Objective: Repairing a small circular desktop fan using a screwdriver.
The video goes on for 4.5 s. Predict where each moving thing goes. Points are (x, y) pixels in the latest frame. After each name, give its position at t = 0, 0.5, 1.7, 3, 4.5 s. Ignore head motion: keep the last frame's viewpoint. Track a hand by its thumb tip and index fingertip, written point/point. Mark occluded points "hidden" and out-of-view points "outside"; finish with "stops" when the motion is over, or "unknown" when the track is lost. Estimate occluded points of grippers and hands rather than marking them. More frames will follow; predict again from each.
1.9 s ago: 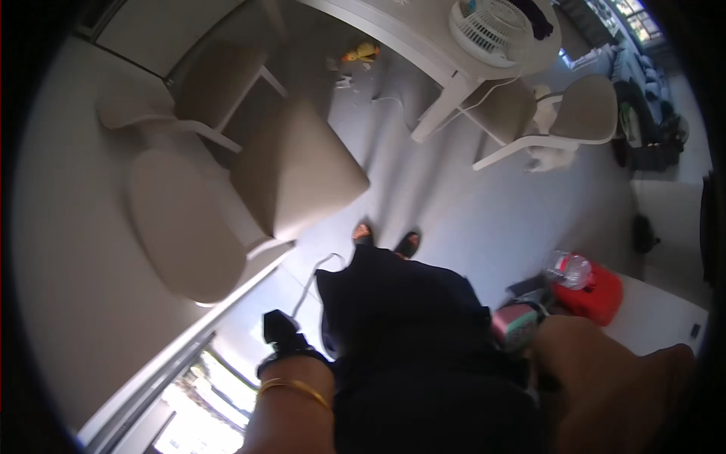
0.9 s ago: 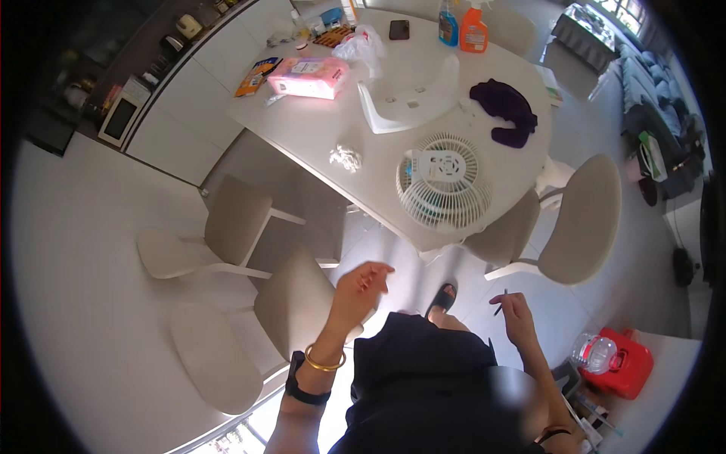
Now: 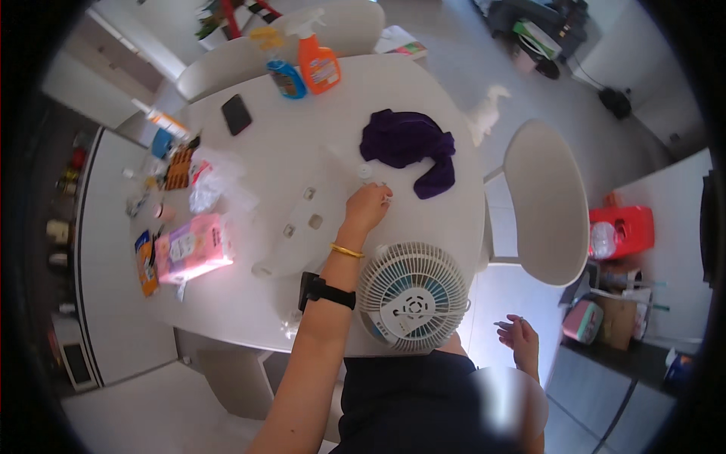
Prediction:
small metal screwdriver: (504, 326) (490, 342) (478, 389) (433, 399) (495, 347)
tiny metal screw: hidden hidden (463, 380) hidden (481, 336)
left hand: (385, 203)/(388, 198) (371, 194)/(369, 194) (452, 373)/(462, 379) (412, 368)/(423, 376) (445, 312)/(445, 283)
right hand: (516, 319)/(507, 318) (513, 338)/(500, 339) (486, 397)/(485, 394) (429, 406)/(430, 402) (496, 348)/(485, 339)

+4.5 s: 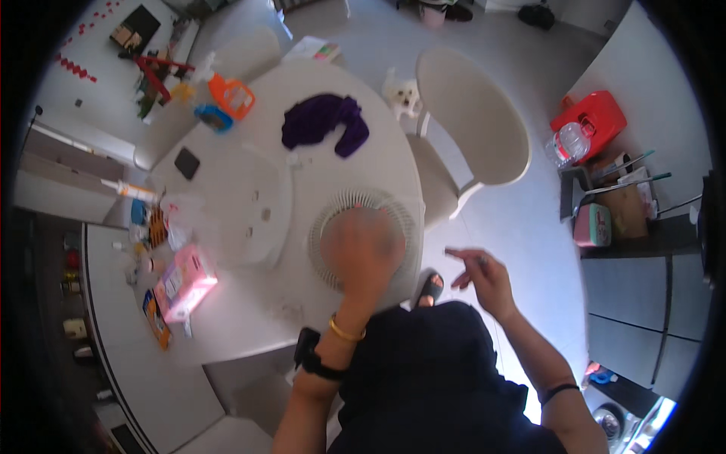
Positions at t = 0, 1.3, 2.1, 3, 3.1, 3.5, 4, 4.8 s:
small metal screwdriver: (467, 258) (434, 253) (430, 255) (424, 245) (424, 244) (428, 242) (431, 243) (425, 249)
left hand: (399, 242)/(384, 215) (392, 241)/(379, 214) (395, 241)/(383, 214) (396, 242)/(389, 219) (402, 248)/(399, 231) (418, 247)/(421, 240) (420, 247)/(420, 243) (387, 242)/(386, 218)
right hand: (467, 258)/(453, 254) (428, 255)/(424, 249) (424, 257)/(428, 249) (421, 235)/(426, 266) (423, 232)/(423, 263) (430, 229)/(427, 262) (432, 255)/(439, 246) (421, 253)/(420, 251)

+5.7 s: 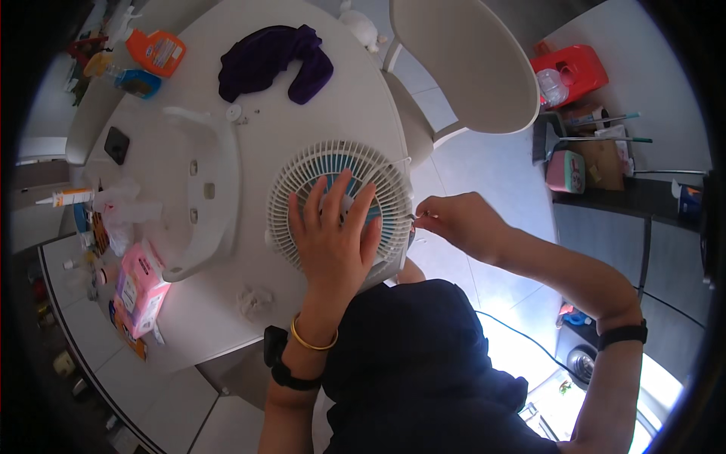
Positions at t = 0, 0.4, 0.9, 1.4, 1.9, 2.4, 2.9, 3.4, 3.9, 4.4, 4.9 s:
small metal screwdriver: (420, 217) (422, 213) (426, 221) (425, 218) (423, 222) (416, 213) (415, 216) (417, 212) (418, 209) (430, 201) (441, 218)
left hand: (373, 219)/(370, 187) (374, 220)/(369, 189) (377, 221)/(372, 188) (377, 221)/(374, 189) (376, 221)/(371, 189) (375, 218)/(371, 186) (375, 216)/(371, 186) (374, 210)/(371, 181) (377, 208)/(372, 182) (378, 206)/(371, 177) (293, 139)/(291, 126)
right hand: (421, 220)/(430, 221) (431, 214)/(435, 228) (421, 233)/(415, 219) (424, 202)/(433, 229) (426, 219)/(435, 219) (420, 214)/(424, 247) (414, 216)/(413, 218) (413, 223)/(427, 214) (421, 197)/(436, 204) (449, 190)/(429, 209) (453, 214)/(452, 238)

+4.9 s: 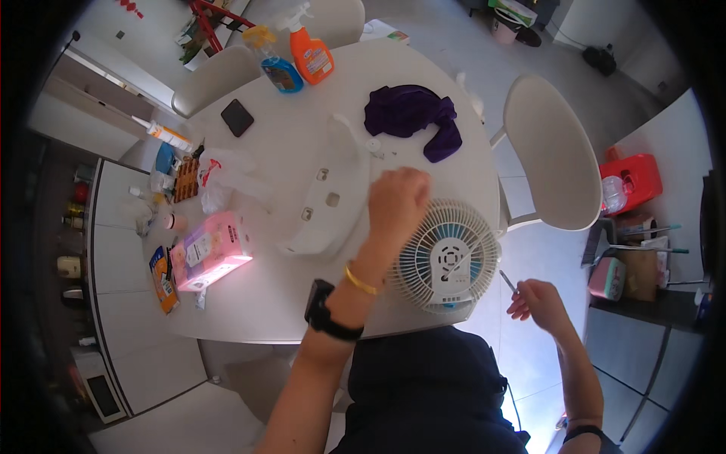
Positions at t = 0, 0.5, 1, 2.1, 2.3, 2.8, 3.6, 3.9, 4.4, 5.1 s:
small metal screwdriver: (509, 283) (504, 321) (491, 332) (459, 364) (454, 364) (446, 373) (472, 360) (484, 335) (505, 313) (485, 314)
tiny metal screw: (395, 153) hidden hidden (440, 359) (437, 359) (434, 363) (457, 351) (471, 327) (490, 302) (473, 307)
left hand: (426, 188)/(427, 177) (384, 152)/(383, 153) (393, 181)/(391, 176) (429, 366)/(434, 359) (428, 366)/(433, 360) (425, 365)/(431, 363) (451, 346)/(453, 353) (437, 304)/(441, 288) (449, 269)/(447, 237) (429, 258)/(425, 233)
right hand: (520, 281)/(513, 301) (516, 333)/(516, 331) (503, 345)/(492, 339) (479, 364)/(465, 365) (473, 366)/(459, 367) (446, 384)/(437, 361) (461, 365)/(457, 346) (484, 343)/(480, 329) (498, 314)/(497, 305) (484, 316)/(477, 308)

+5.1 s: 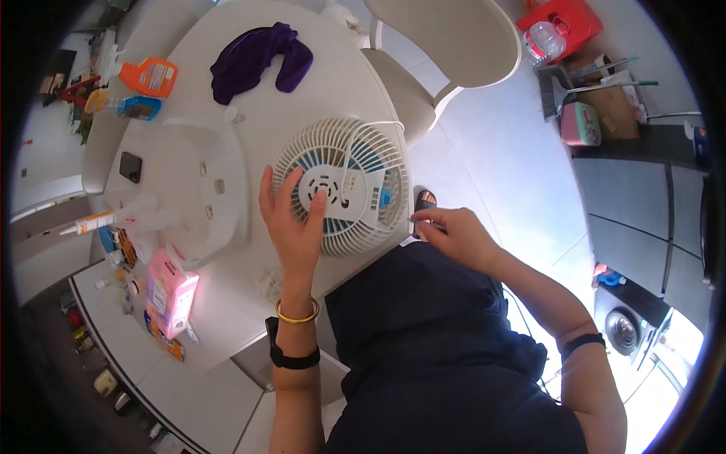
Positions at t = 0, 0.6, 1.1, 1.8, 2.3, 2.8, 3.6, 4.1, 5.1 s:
small metal screwdriver: (427, 222) (435, 196) (433, 174) (426, 190) (423, 175) (426, 172) stops
left hand: (320, 195)/(300, 171) (310, 206)/(292, 181) (320, 218)/(303, 190) (318, 209)/(299, 179) (319, 201)/(300, 174) (331, 203)/(312, 175) (331, 199)/(306, 173) (325, 199)/(308, 172) unknown
right hand: (424, 225)/(415, 219) (428, 200)/(420, 194) (430, 178)/(426, 168) (422, 190)/(424, 190) (416, 174)/(416, 176) (420, 169)/(426, 177) (431, 168)/(415, 174) (431, 168)/(436, 160) (437, 177)/(430, 165)

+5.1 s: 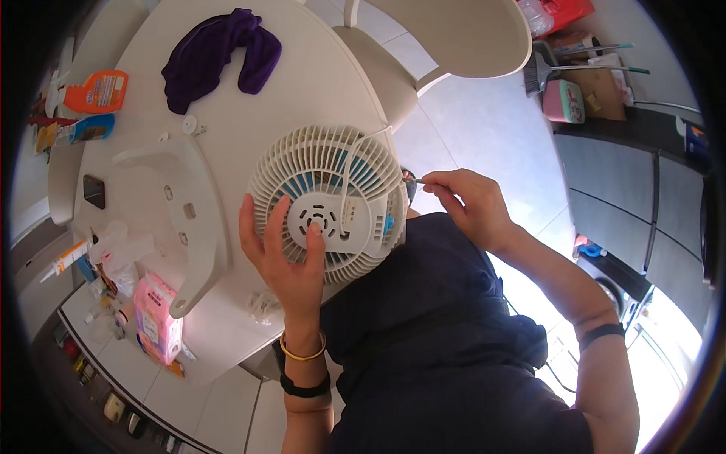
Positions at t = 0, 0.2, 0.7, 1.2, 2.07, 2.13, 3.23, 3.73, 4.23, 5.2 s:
right hand: (435, 192)/(428, 179) (434, 193)/(428, 179) (416, 202)/(404, 192) (430, 196)/(425, 188) (435, 185)/(434, 180) (434, 185)/(433, 179) (432, 187)/(431, 179) (417, 198)/(420, 195) (422, 184)/(412, 179) (408, 189)/(404, 188)

